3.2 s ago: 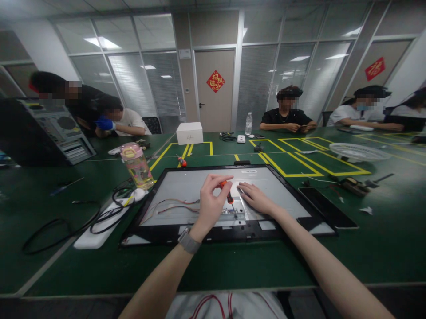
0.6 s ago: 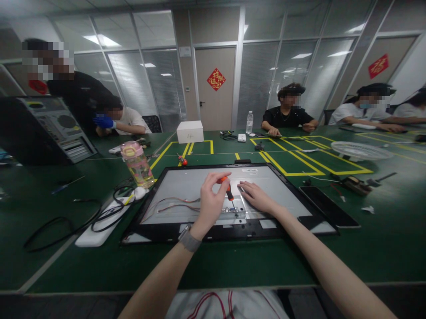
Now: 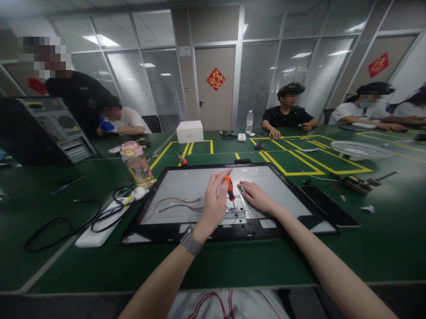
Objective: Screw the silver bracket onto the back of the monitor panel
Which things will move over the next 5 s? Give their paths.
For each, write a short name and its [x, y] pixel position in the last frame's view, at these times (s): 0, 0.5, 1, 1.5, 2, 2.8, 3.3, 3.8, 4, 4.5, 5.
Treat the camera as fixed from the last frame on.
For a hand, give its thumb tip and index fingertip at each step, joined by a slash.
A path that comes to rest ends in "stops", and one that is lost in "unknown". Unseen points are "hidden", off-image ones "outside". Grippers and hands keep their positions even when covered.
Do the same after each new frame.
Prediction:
left hand: [226, 181]/[233, 171] [231, 185]/[234, 171] [231, 185]/[236, 171] [231, 183]/[236, 173] [229, 182]/[233, 175] [228, 183]/[234, 175] [228, 181]/[234, 172] [226, 182]/[234, 176] [229, 183]/[234, 176] [227, 185]/[236, 176] [226, 183]/[235, 180]

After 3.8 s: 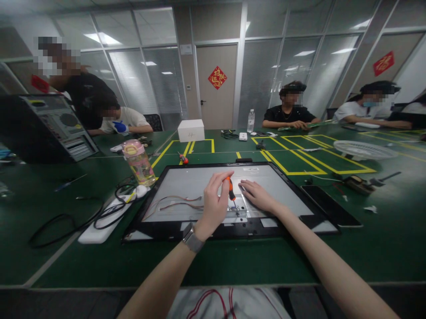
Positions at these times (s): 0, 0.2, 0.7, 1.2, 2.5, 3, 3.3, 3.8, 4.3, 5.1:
left hand: [227, 180]/[235, 175] [230, 182]/[235, 175] [228, 184]/[237, 175] [226, 182]/[235, 178] [235, 186]/[239, 179] [233, 184]/[238, 177] [236, 186]/[239, 180] [230, 183]/[236, 176] stops

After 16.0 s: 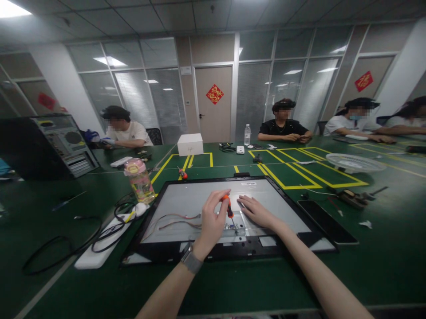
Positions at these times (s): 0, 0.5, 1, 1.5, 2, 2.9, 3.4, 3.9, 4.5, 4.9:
left hand: [226, 198]/[231, 192] [228, 198]/[231, 189] [226, 197]/[233, 190] [227, 197]/[233, 189] [234, 201]/[240, 191] [230, 199]/[237, 190] [234, 201]/[238, 194] [230, 200]/[237, 190] [232, 203]/[238, 192] [232, 203]/[237, 190]

